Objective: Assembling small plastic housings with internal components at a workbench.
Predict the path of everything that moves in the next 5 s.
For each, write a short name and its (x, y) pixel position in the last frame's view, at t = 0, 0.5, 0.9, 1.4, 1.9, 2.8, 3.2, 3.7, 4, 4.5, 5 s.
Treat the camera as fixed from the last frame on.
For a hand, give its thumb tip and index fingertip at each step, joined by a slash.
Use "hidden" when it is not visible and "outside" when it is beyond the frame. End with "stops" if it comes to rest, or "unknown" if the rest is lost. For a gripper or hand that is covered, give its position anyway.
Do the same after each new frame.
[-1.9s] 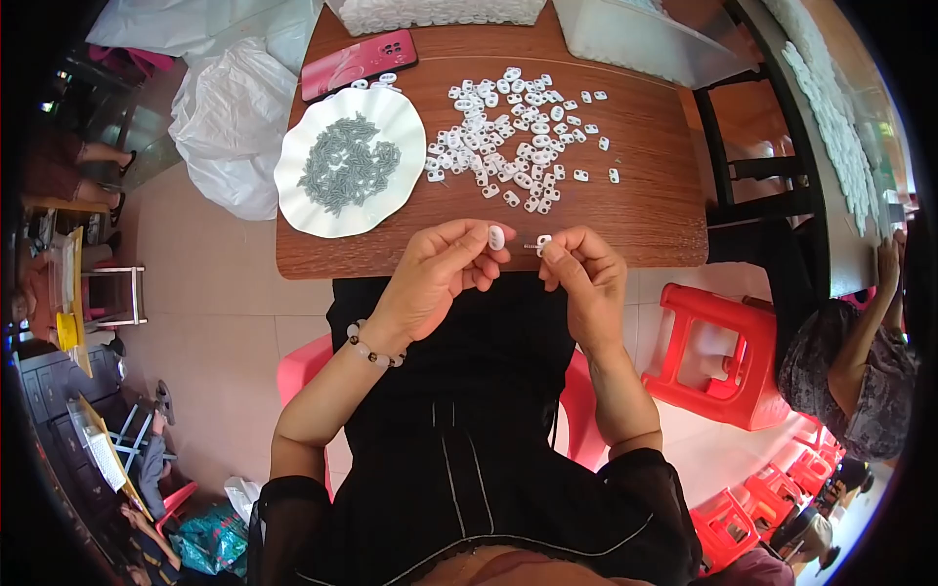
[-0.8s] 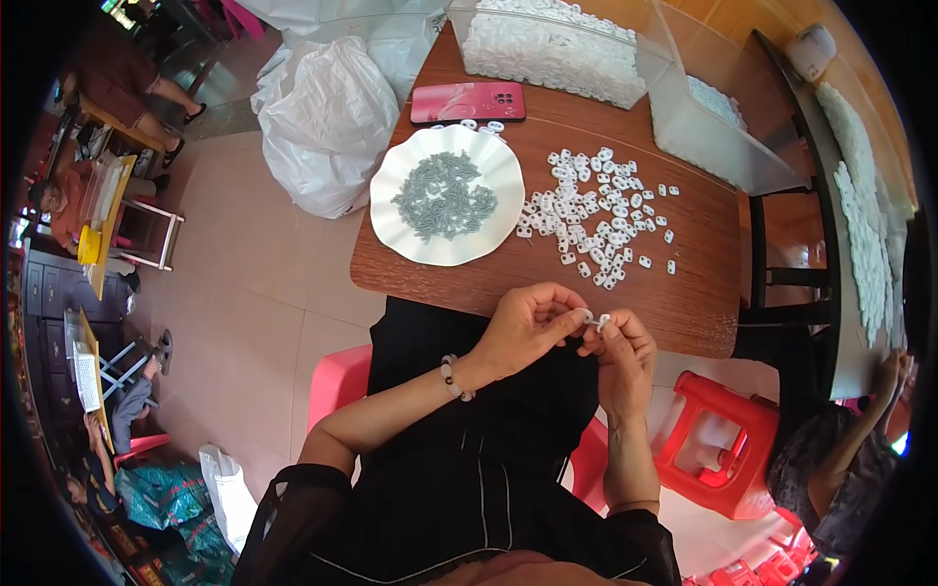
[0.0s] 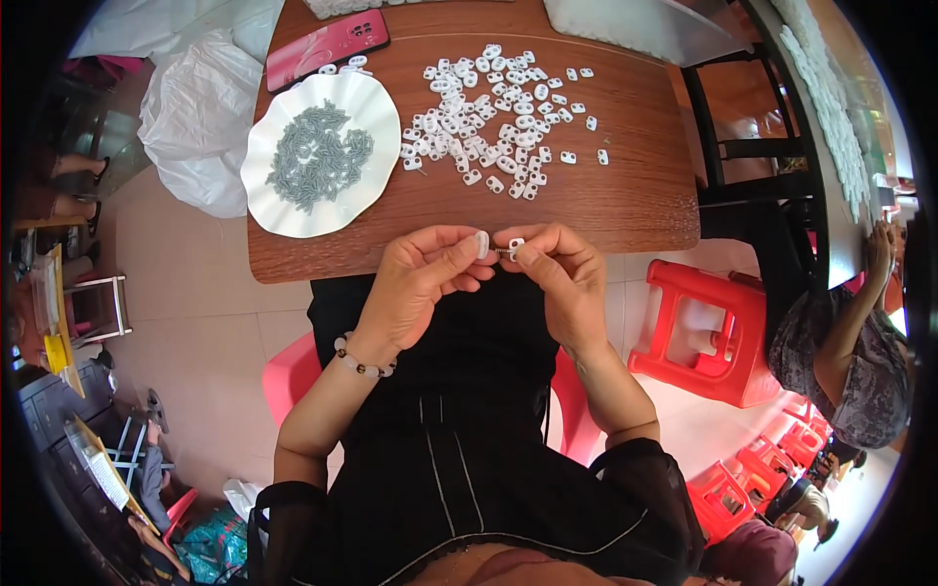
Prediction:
white oval plastic housing: (481, 245) (477, 246) (482, 247) (484, 250) (486, 258) (493, 272) (490, 262) stops
white two-hole plastic insert: (516, 248) (508, 246) (510, 246) (508, 251) (501, 258) (508, 275) (506, 268) (503, 265) (501, 265) stops
left hand: (470, 240)/(483, 238) (466, 244)/(478, 240) (472, 246)/(482, 237) (479, 252)/(481, 243) (479, 260)/(484, 250) (484, 273)/(493, 276) (484, 262)/(494, 267) (482, 260)/(487, 266) (481, 257)/(489, 253) (487, 265)/(494, 263) (478, 259)/(492, 255)
right hand: (529, 246)/(522, 253) (517, 250)/(514, 259) (519, 250)/(518, 259) (517, 257)/(514, 265) (504, 267)/(502, 270) (498, 294)/(479, 245) (501, 285)/(507, 253) (509, 266)/(506, 267) (508, 264)/(505, 271) stops

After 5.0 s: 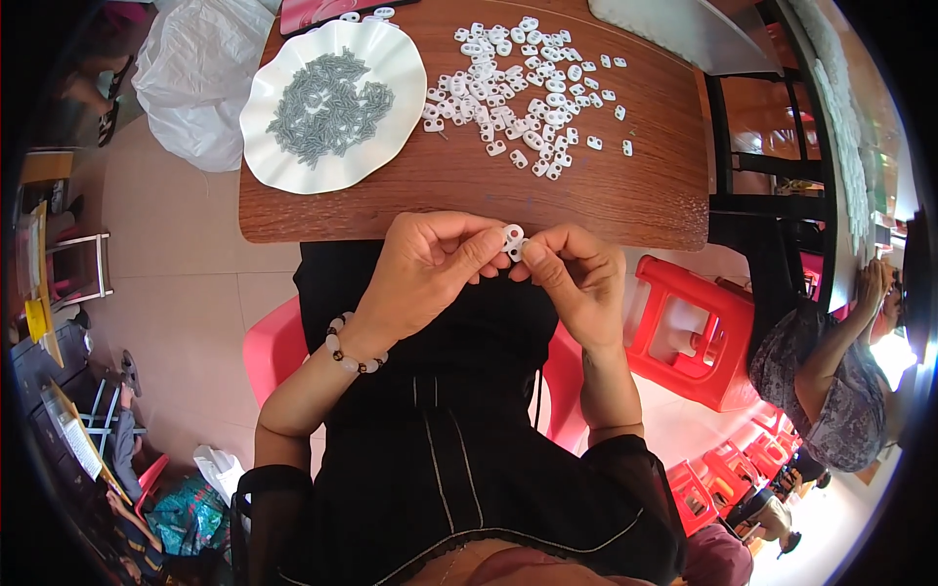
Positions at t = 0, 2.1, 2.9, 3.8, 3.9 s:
white oval plastic housing: (511, 237) (531, 222) hidden (504, 216) (505, 216)
white two-hole plastic insert: (517, 251) (544, 235) hidden (513, 230) (514, 229)
left hand: (502, 236)/(513, 233) (525, 222)/(530, 233) (510, 218)/(504, 226) (489, 211)/(505, 221) (488, 210)/(505, 221)
right hand: (529, 247)/(524, 256) (550, 236)/(548, 243) (531, 230)/(528, 200) (525, 234)/(522, 231) (525, 234)/(521, 232)

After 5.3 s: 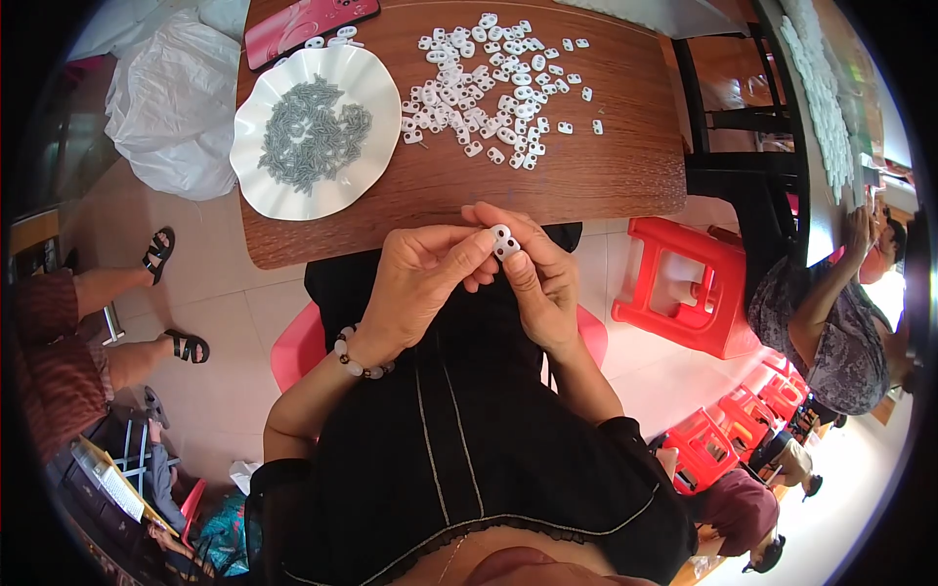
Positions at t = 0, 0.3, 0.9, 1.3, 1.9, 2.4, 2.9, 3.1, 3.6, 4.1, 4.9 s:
white oval plastic housing: (500, 236) (499, 230) (493, 221) (488, 212) (469, 170) (463, 178) (423, 198) (417, 201) (413, 208) (419, 214) (457, 235)
white two-hole plastic insert: (509, 249) (506, 245) (502, 233) (495, 224) (497, 170) (484, 175) hidden hidden hidden (427, 146) (427, 146)
left hand: (485, 241)/(498, 241) (483, 235)/(499, 236) (480, 227)/(491, 225) (477, 218)/(482, 213) (458, 173)/(466, 178) (452, 181)/(462, 188) (413, 205)/(424, 203) (406, 210)/(419, 208) (396, 215)/(414, 222) (403, 222)/(422, 222) (441, 222)/(457, 236)
right hand: (507, 252)/(486, 208) (510, 249)/(503, 227) (510, 236)/(506, 225) (503, 223)/(498, 203) (505, 171)/(501, 154) (488, 178)/(488, 162) (447, 161)/(455, 159) (433, 152)/(443, 148) (431, 148)/(437, 138) (426, 218)/(417, 205) (666, 197)/(667, 173)

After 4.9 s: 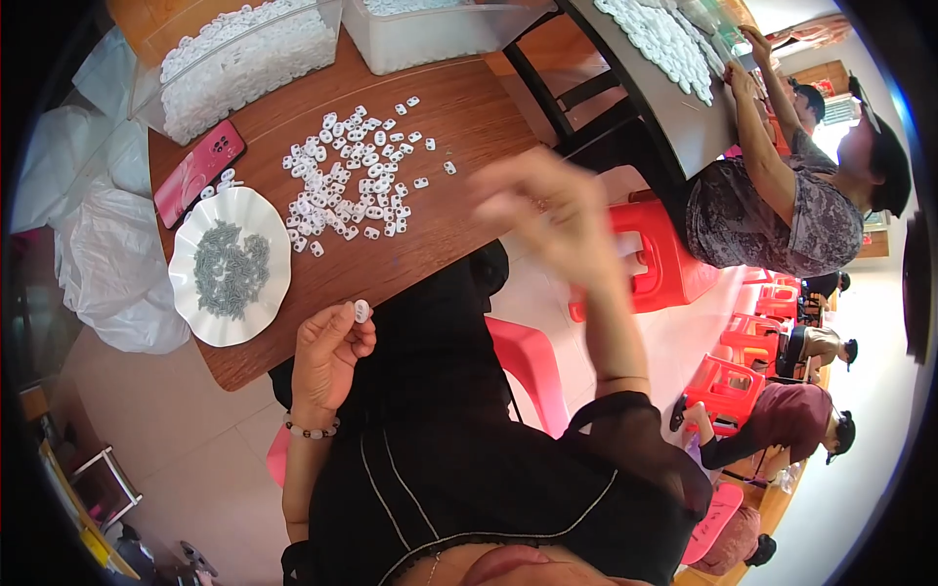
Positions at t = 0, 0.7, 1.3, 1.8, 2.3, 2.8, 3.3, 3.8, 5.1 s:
white oval plastic housing: (361, 311) (385, 292) (376, 299) stops
wooden toothpick: hidden hidden (431, 273) (374, 284) (380, 287) (376, 294) (375, 309) (382, 310) (376, 305)
left hand: (343, 306)/(362, 311) (367, 294)/(386, 290) (357, 302)/(379, 301) (348, 302)/(373, 304) (346, 299)/(370, 303) (344, 302)/(369, 303) (349, 303)/(372, 301) stops
right hand: (495, 203)/(489, 182) (693, 98)/(693, 100) (433, 235)/(426, 231) (385, 266)/(385, 260) (396, 270)/(395, 265) (387, 281)/(386, 276) (402, 304)/(393, 301) (405, 304)/(397, 301) (394, 290)/(396, 290)

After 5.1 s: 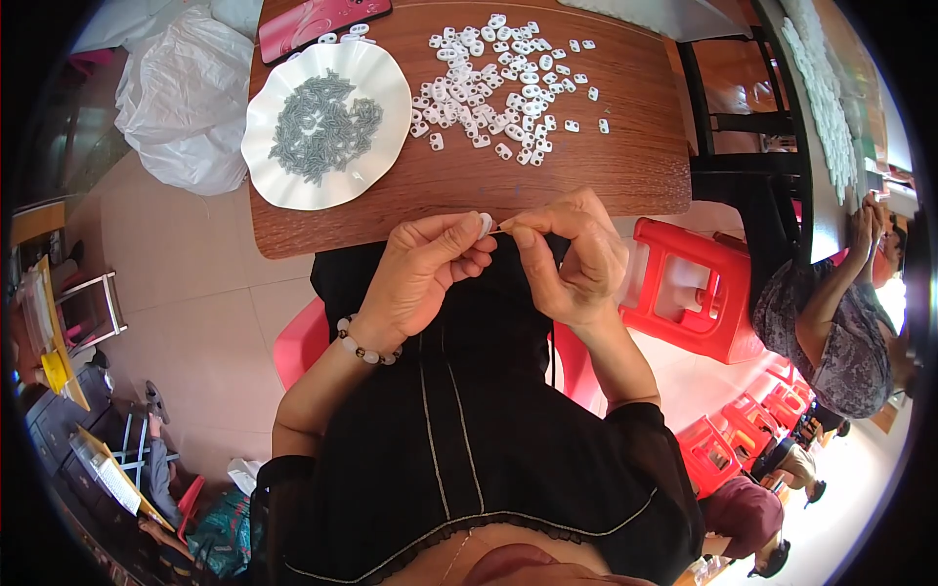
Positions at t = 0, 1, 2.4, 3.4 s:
white oval plastic housing: (484, 224) (472, 214) (470, 207) (469, 247)
wooden toothpick: (497, 230) (582, 222) hidden hidden
left hand: (466, 219)/(488, 222) (460, 212)/(477, 213) (455, 207)/(474, 202) (467, 239)/(479, 237)
right hand: (521, 223)/(530, 225) (623, 214)/(621, 213) (491, 229)/(495, 213) (507, 229)/(507, 229)

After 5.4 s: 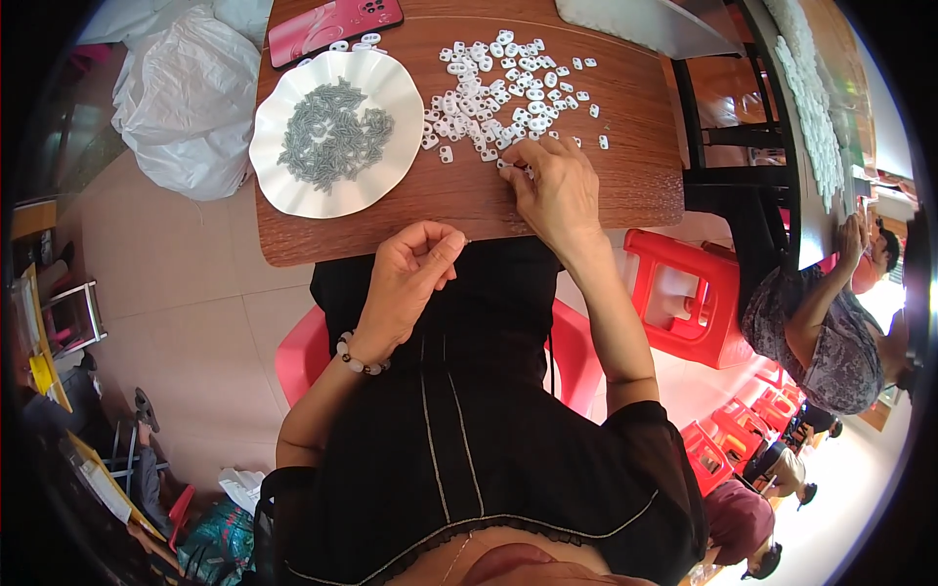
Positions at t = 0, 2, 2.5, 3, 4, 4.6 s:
white oval plastic housing: hidden (452, 254) (451, 251) (456, 246) (466, 236) (466, 236)
white two-hole plastic insert: (504, 166) (494, 245) stops
left hand: (459, 238)/(463, 244) (481, 249)/(482, 247) (482, 246)/(482, 248) (470, 238)/(478, 240) (448, 233)/(465, 224) (448, 234)/(465, 226)
right hand: (515, 169)/(519, 157) (502, 250)/(503, 239) stops

